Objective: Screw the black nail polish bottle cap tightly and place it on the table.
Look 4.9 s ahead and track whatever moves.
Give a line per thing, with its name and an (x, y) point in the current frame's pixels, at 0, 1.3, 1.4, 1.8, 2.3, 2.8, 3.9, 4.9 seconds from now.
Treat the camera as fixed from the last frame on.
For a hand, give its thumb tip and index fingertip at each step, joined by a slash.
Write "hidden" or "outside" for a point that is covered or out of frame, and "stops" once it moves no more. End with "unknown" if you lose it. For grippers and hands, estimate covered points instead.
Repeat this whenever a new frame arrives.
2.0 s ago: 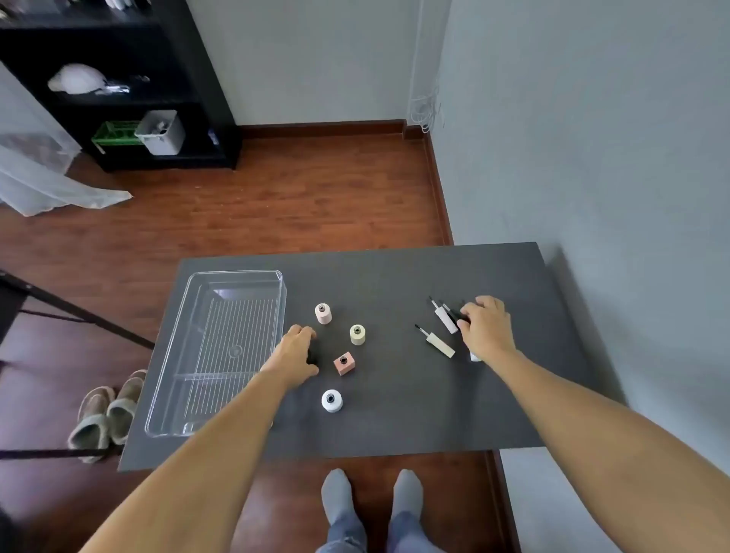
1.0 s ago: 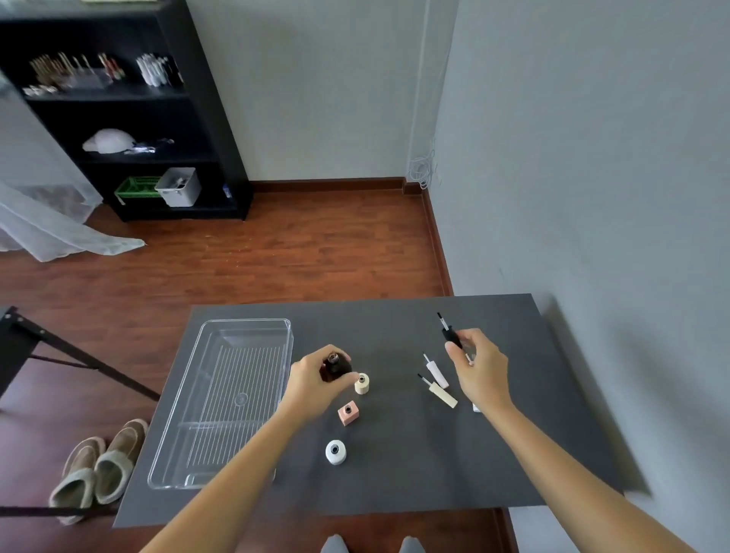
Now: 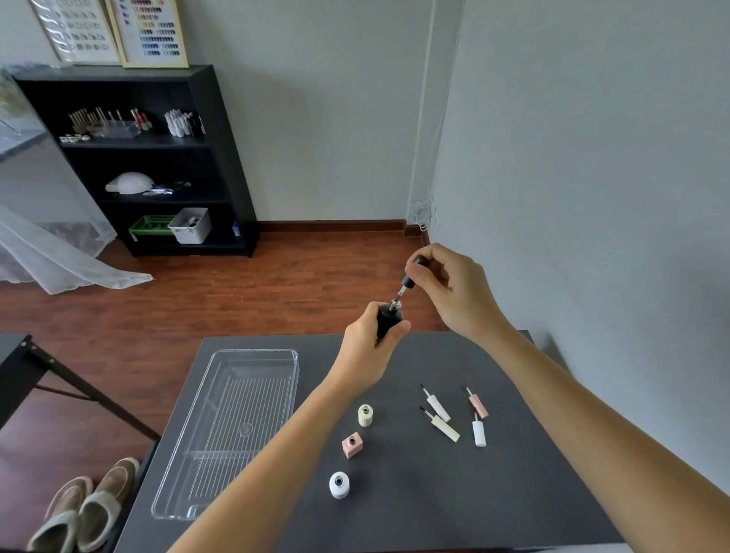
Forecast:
black nail polish bottle: (389, 319) (402, 317) (404, 317) (406, 314) (404, 318) (405, 314) (408, 315) (468, 379)
black brush cap: (414, 274) (412, 286) (413, 284) (418, 280) (415, 284) (414, 281) (418, 282) (480, 363)
left hand: (405, 320)/(400, 318) (421, 314)/(420, 313) (423, 314)/(423, 312) (425, 310)/(424, 314) (424, 314)/(422, 314) (424, 311)/(421, 311) (426, 311)/(423, 316) (382, 404)/(369, 377)
right hand: (409, 266)/(409, 271) (411, 280)/(400, 273) (413, 278)/(402, 271) (393, 280)/(425, 273) (395, 282)/(426, 282) (397, 283)/(424, 279) (408, 288)/(409, 266) (472, 370)/(479, 364)

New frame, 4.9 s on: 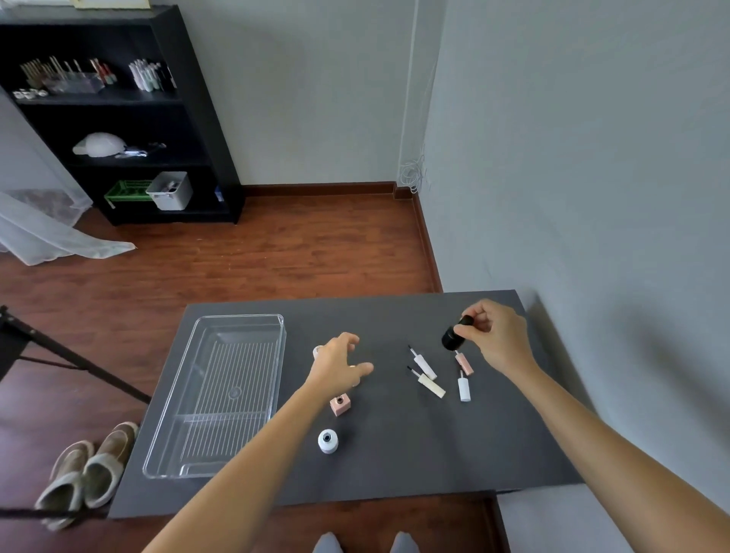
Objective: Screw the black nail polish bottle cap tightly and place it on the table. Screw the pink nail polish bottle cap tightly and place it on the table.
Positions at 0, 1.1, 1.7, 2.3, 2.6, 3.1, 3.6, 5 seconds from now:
black nail polish bottle: (453, 339) hidden hidden (500, 379) stops
black brush cap: (465, 323) (511, 368) stops
square pink nail polish bottle: (340, 404) (353, 374) (358, 354) (382, 285) (391, 274) (392, 269) (397, 267) (406, 269)
pink brush cap: (464, 364) (463, 355) (455, 331) (435, 250) (419, 226) (405, 228) (404, 237) (412, 242)
left hand: (369, 365)/(356, 340) (357, 382)/(347, 385) (367, 364)/(363, 367) (393, 294)/(384, 292) (403, 277)/(395, 274) (407, 270)/(398, 267) (411, 269)/(402, 266) (418, 270)/(410, 267)
right hand: (458, 330)/(465, 324) (465, 355)/(471, 359) (458, 333)/(462, 340) (434, 235)/(432, 245) (416, 218)/(422, 221) (400, 232)/(405, 235) (405, 233)/(393, 220) (408, 237)/(404, 214)

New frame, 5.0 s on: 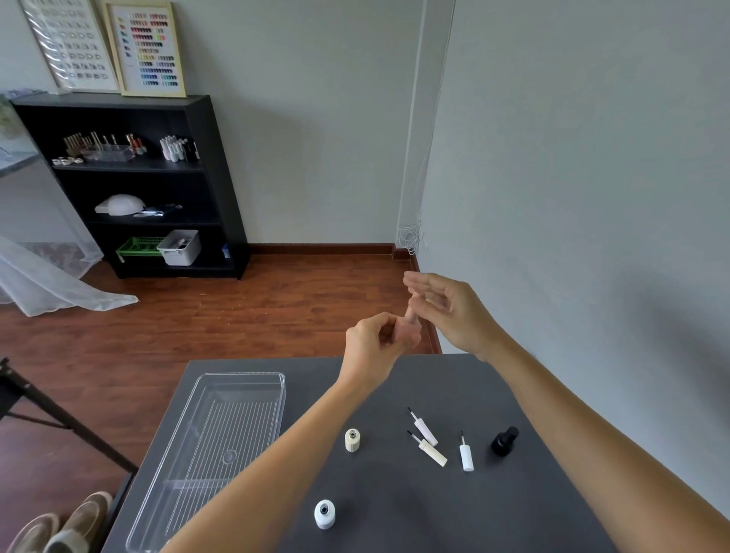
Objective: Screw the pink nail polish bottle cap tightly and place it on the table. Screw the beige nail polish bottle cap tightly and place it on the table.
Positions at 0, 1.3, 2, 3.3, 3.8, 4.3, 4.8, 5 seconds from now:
square pink nail polish bottle: (406, 332) (453, 385) (469, 409) stops
pink brush cap: (412, 308) (462, 368) (477, 398) stops
beige nail polish bottle: (352, 440) hidden (352, 439) (379, 358) (390, 329) (391, 322) stops
beige brush cap: (432, 453) (432, 453) (432, 453) (434, 334) (408, 282) (398, 294) stops
left hand: (417, 333)/(410, 329) (377, 423)/(363, 387) (358, 451)/(355, 434) (393, 366)/(385, 358) (410, 333)/(397, 327) (410, 326)/(397, 321) stops
right hand: (408, 302)/(404, 280) (457, 373)/(458, 371) (473, 403)/(470, 384) (434, 331)/(436, 332) (407, 279)/(408, 276) (390, 294)/(394, 286) (401, 291)/(391, 282) (387, 294)/(408, 287)

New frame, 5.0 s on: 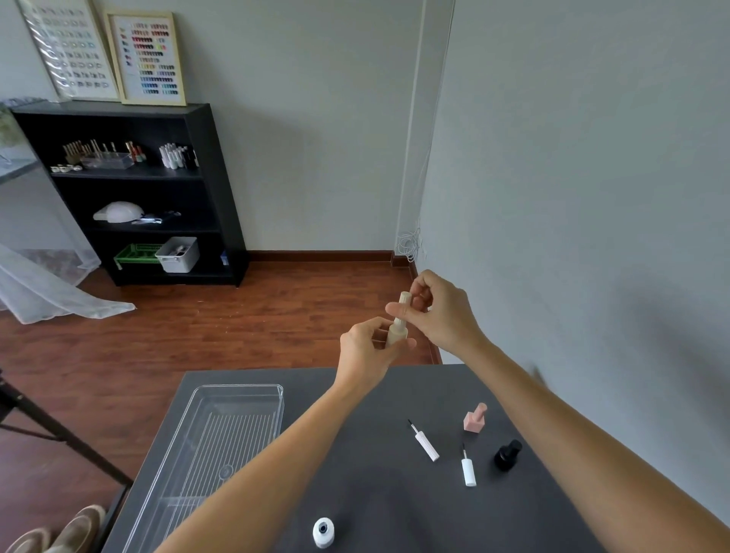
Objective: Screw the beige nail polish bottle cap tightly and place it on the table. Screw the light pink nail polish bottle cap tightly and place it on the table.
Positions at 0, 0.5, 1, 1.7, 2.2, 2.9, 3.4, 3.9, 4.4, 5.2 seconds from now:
beige nail polish bottle: (397, 334) (400, 336) (402, 340) (398, 358) (431, 399) (443, 411) stops
beige brush cap: (404, 304) (408, 306) (410, 311) (404, 333) (439, 381) (451, 397) stops
light pink nail polish bottle: (318, 426) (318, 426) (318, 426) (318, 426) (318, 426) (320, 427) (331, 425) (346, 399) (381, 354) (389, 332)
light pink brush cap: (427, 446) (427, 446) (427, 446) (427, 446) (427, 446) (427, 446) (424, 442) (421, 413) (422, 314) (403, 294)
left hand: (415, 338)/(402, 333) (419, 341)/(406, 336) (422, 345)/(409, 337) (415, 365)/(404, 360) (337, 429)/(312, 393) (324, 435)/(323, 430) (339, 428)/(329, 430) (354, 406)/(352, 399) (396, 362)/(385, 354) (406, 340)/(392, 330)
right hand: (387, 306)/(409, 298) (384, 307)/(409, 306) (388, 315)/(411, 311) (397, 329)/(398, 323) (436, 382)/(436, 380) (451, 400)/(451, 390) (419, 450)/(432, 444) (417, 413)/(426, 418) (421, 311)/(421, 309) (398, 292)/(399, 286)

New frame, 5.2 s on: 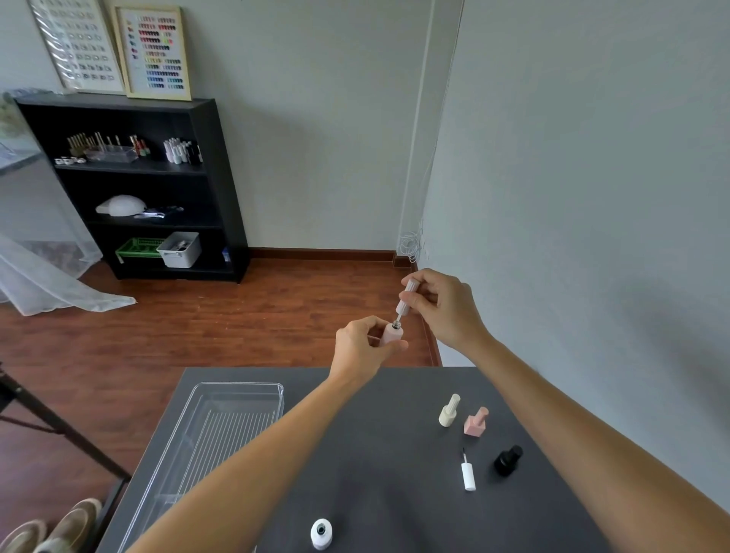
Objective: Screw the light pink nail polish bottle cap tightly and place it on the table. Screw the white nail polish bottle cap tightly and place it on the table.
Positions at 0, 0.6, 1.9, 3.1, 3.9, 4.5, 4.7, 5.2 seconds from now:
light pink nail polish bottle: (392, 334) (399, 327) (404, 341) (408, 407) (420, 435) stops
light pink brush cap: (407, 296) (409, 301) (415, 314) (418, 389) (428, 419) stops
white nail polish bottle: (322, 534) (322, 534) (322, 534) (322, 534) (320, 530) (349, 476) (360, 454) (404, 384)
white brush cap: (468, 477) (468, 477) (468, 477) (468, 477) (468, 477) (461, 472) (460, 456) (458, 356)
left hand: (409, 342)/(395, 332) (416, 335)/(402, 327) (418, 349)/(407, 344) (364, 449)/(348, 426) outside/(335, 521) (362, 492)/(359, 473) (374, 470)/(370, 449) (420, 399)/(408, 381)
right hand: (403, 294)/(404, 288) (395, 299)/(401, 282) (397, 318)/(418, 315) (412, 394)/(418, 392) (428, 427)/(428, 420) (461, 477)/(474, 478) (463, 460)/(468, 462) (454, 350)/(451, 356)

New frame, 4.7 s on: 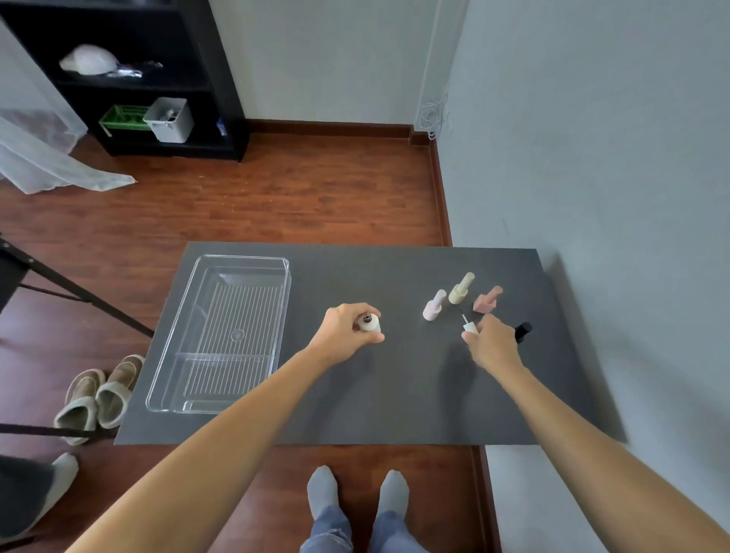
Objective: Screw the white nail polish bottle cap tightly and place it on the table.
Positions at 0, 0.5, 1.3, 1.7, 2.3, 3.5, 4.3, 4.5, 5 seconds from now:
light pink nail polish bottle: (431, 310) (431, 310) (431, 310) (431, 310) (431, 310) (431, 310) (431, 310) (435, 303) (367, 293)
light pink brush cap: (439, 296) (439, 296) (439, 296) (439, 296) (439, 296) (439, 296) (439, 296) (441, 292) (356, 272)
white nail polish bottle: (370, 323) (422, 255) (436, 219) (439, 216) (447, 221) (476, 235) (504, 283) (505, 292) (421, 270)
white brush cap: (470, 328) (494, 218) (458, 186) (463, 179) (466, 199) (498, 211) (520, 264) (519, 274) (433, 254)
left hand: (383, 337)/(380, 319) (437, 271)/(424, 253) (457, 236)/(441, 218) (460, 233)/(442, 216) (467, 239)/(450, 220) (490, 254)/(475, 233) (447, 309)/(448, 279) (435, 300)/(442, 297) (368, 283)/(361, 278)
right hand: (472, 332)/(476, 334) (484, 216)/(480, 223) (449, 195)/(446, 183) (440, 193)/(441, 175) (451, 193)/(470, 201) (483, 216)/(491, 205) (508, 270)/(506, 267) (507, 279)/(504, 276) (422, 262)/(421, 254)

